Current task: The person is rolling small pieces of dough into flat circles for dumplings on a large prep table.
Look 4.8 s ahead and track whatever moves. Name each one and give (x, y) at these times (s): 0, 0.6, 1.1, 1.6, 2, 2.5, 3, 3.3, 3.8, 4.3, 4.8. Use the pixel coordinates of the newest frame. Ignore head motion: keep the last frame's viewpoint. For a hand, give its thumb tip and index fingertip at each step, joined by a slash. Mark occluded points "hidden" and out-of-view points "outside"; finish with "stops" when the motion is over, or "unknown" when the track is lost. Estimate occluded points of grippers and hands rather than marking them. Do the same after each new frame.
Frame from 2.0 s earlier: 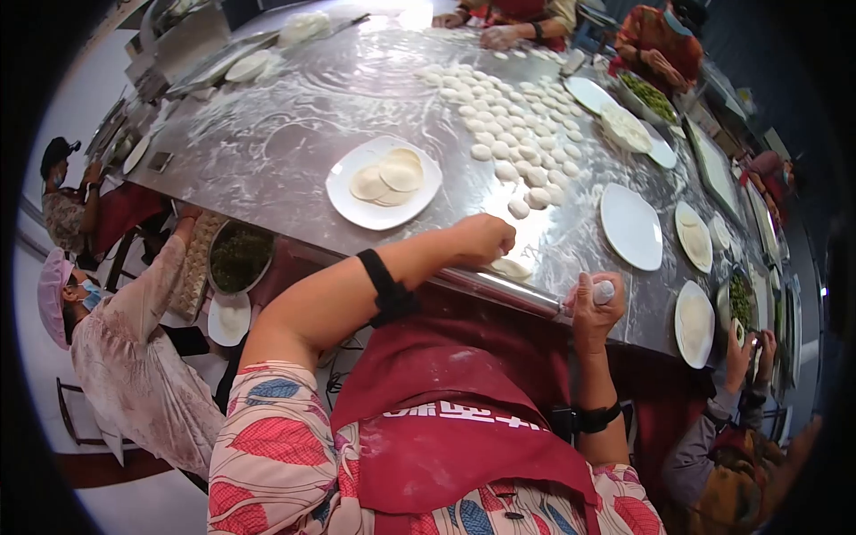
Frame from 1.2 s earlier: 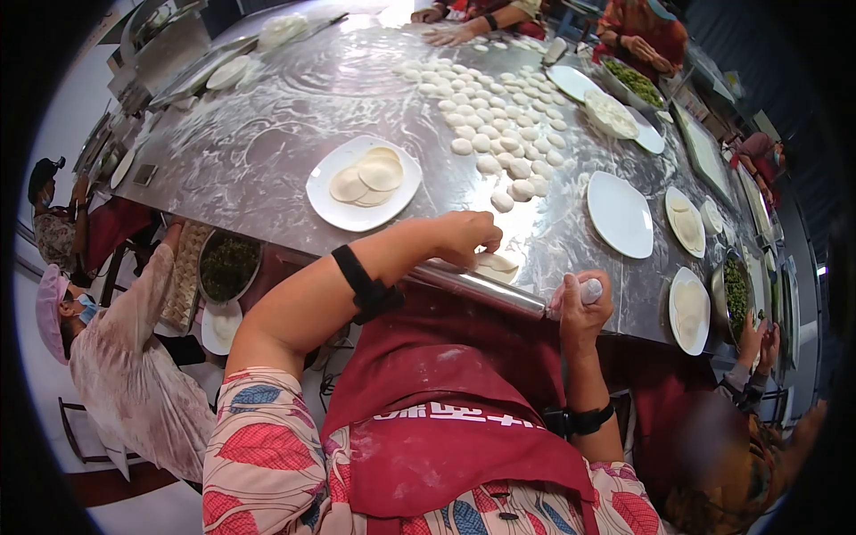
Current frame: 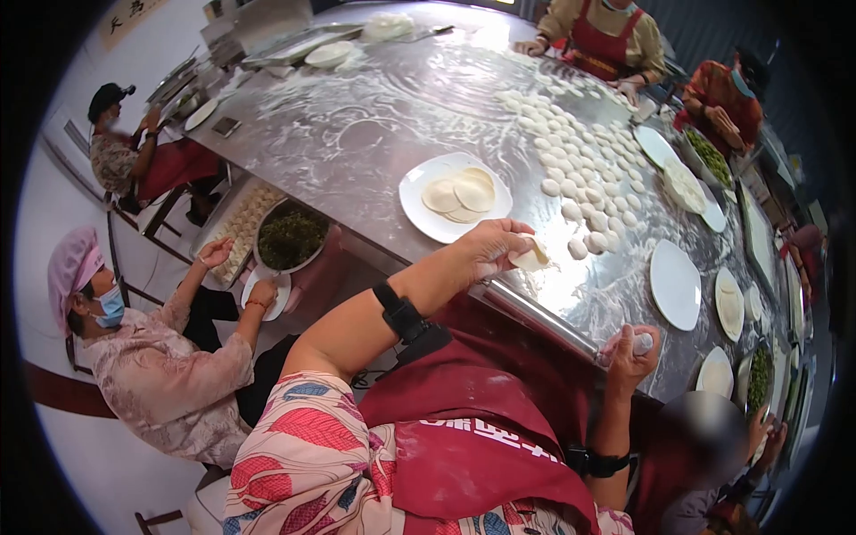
steel rolling pin with handle: (546, 321) (538, 317) (544, 318) (554, 326) (565, 297) (564, 301) (559, 307) (561, 297) (558, 316) stops
round dough wrapper: (530, 254) (456, 182) stops
white dough piece: (578, 249) (578, 249) (578, 249) (567, 285) (568, 288) (569, 291) (569, 294) (569, 296) (569, 300) stops
left hand: (532, 239)/(533, 233) (462, 148)/(459, 161) (568, 238)/(565, 228) (566, 279)/(570, 268) (566, 279)/(566, 277) (568, 283)/(566, 281) (567, 285)/(566, 283) (574, 289)/(572, 287) (569, 293)/(566, 288) (561, 289)/(560, 290) (564, 296)/(563, 294)
right hand: (627, 327)/(632, 332) (627, 324)/(632, 332) (627, 320)/(633, 325) (625, 327)/(632, 334) (627, 270)/(635, 278) (629, 269)/(637, 277) (632, 282)/(639, 291) (630, 269)/(637, 275) (629, 297)/(637, 306) (624, 317)/(632, 326) (629, 306)/(636, 313)

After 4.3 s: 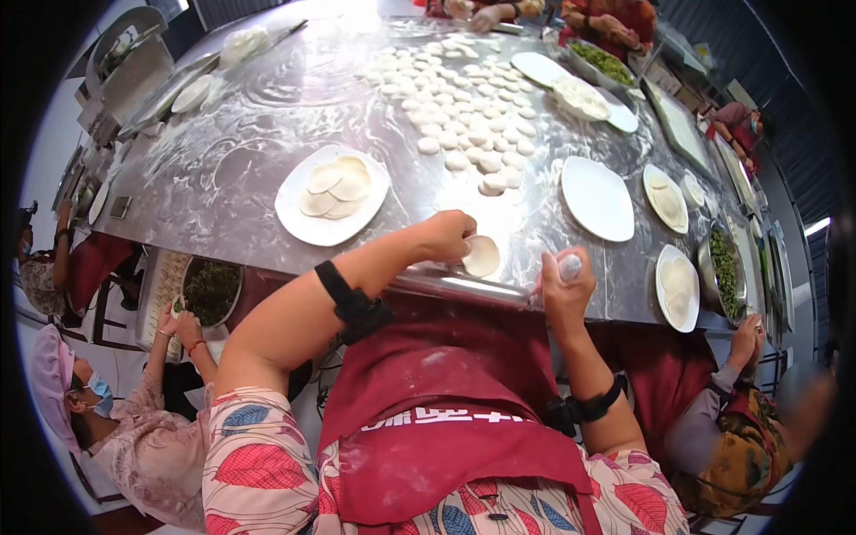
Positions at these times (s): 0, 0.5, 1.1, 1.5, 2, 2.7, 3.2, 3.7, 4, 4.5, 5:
steel rolling pin with handle: (468, 288) (470, 282) (470, 256) (470, 258) (454, 282) (462, 285) (472, 288) (471, 261) (471, 257) (468, 270) (466, 284)
white dough piece: (480, 255) (483, 258) (483, 240) (479, 243) (443, 235) (343, 196) stops
white dough piece: (495, 182) (495, 182) (495, 182) (495, 182) (495, 182) (496, 185) (489, 235) (482, 242) (477, 246) (470, 252) (472, 251)
left hand: (466, 247)/(466, 247) (471, 253)/(471, 250) (481, 240)/(476, 237) (473, 243)/(472, 241) (439, 224)/(439, 213) (495, 186)/(487, 170) (491, 230)/(484, 223) (472, 236)/(474, 233) (480, 241)/(480, 239) (469, 244)/(466, 237) (462, 240)/(462, 237)
right hand: (541, 255)/(555, 261) (544, 241)/(555, 246) (537, 205)/(548, 212) (538, 205)/(548, 210) (544, 249)/(556, 256) (544, 251)/(556, 256) (543, 257)/(556, 264) (537, 211)/(550, 219) (536, 205)/(546, 212) (539, 223)/(550, 226) (541, 240)/(552, 246)

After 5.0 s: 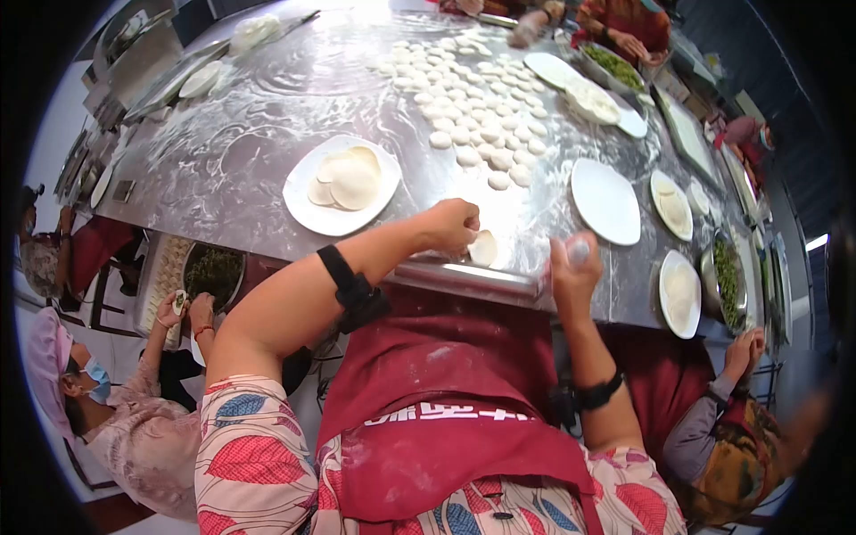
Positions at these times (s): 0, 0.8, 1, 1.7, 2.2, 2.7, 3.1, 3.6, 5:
steel rolling pin with handle: (475, 280) (475, 282) (478, 252) (476, 285) (475, 284) (474, 282) (464, 276) (469, 279) (480, 261)
white dough piece: (481, 247) (485, 248) (491, 234) (487, 252) (489, 254) (492, 254) (337, 187) (325, 189) (325, 189)
left hand: (472, 236)/(471, 233) (476, 241)/(472, 240) (486, 230)/(480, 227) (477, 240)/(479, 239) (481, 242)/(481, 241) (483, 245)/(480, 237) (335, 165)/(330, 152) (496, 175)/(489, 166) (476, 241)/(475, 236)
right hand: (552, 239)/(562, 246) (554, 239)/(564, 243) (542, 197)/(556, 196) (552, 256)/(564, 261) (555, 247)/(566, 257) (556, 243)/(566, 251) (555, 245)/(566, 254) (555, 242)/(566, 251) (547, 210)/(563, 216)

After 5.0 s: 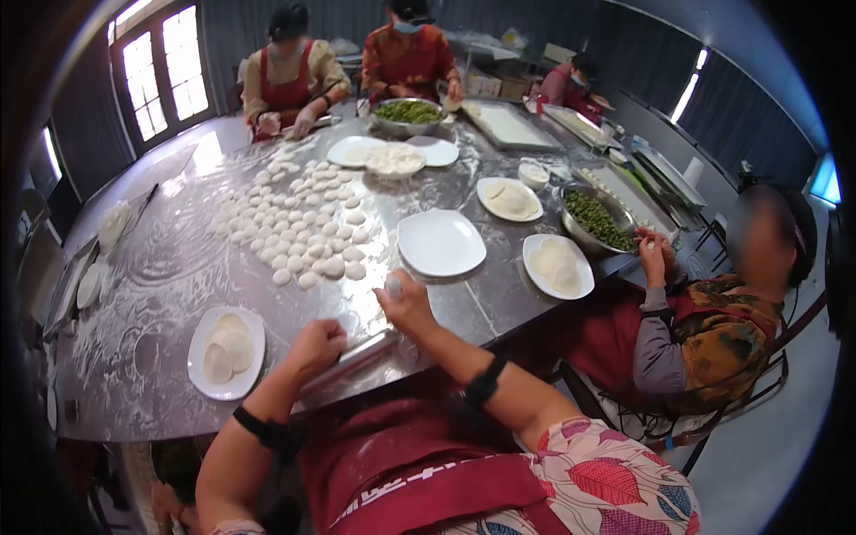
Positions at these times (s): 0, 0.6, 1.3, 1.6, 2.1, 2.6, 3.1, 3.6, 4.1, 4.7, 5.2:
steel rolling pin with handle: (348, 362) (350, 366) (344, 361) (352, 383) (353, 378) (350, 372) (348, 368) (351, 381) (345, 381) (350, 381) (355, 374)
white dough piece: hidden (352, 344) (354, 340) (352, 347) (359, 347) (357, 345) (354, 344) (338, 351) (215, 339) stops
white dough piece: (282, 277) (282, 277) (282, 277) (282, 277) (282, 277) (282, 277) (282, 277) (282, 277) (282, 277) (313, 320) (352, 351)
left hand: (342, 346)/(340, 343) (348, 343)/(347, 336) (341, 344)/(341, 340) (341, 351)/(341, 347) (350, 349)/(350, 348) (345, 349)/(346, 346) (346, 346)/(342, 343) (328, 345)/(326, 339) (225, 292)/(220, 286) (312, 315)/(307, 303) (342, 345)/(342, 338)
right hand: (375, 292)/(392, 288) (380, 296)/(390, 293) (375, 287)/(386, 288) (391, 313)/(402, 314) (390, 315)/(404, 318) (388, 306)/(400, 307) (383, 298)/(396, 300) (398, 320)/(410, 320) (394, 319)/(407, 318) (399, 325)/(410, 323) (389, 311)/(400, 311)

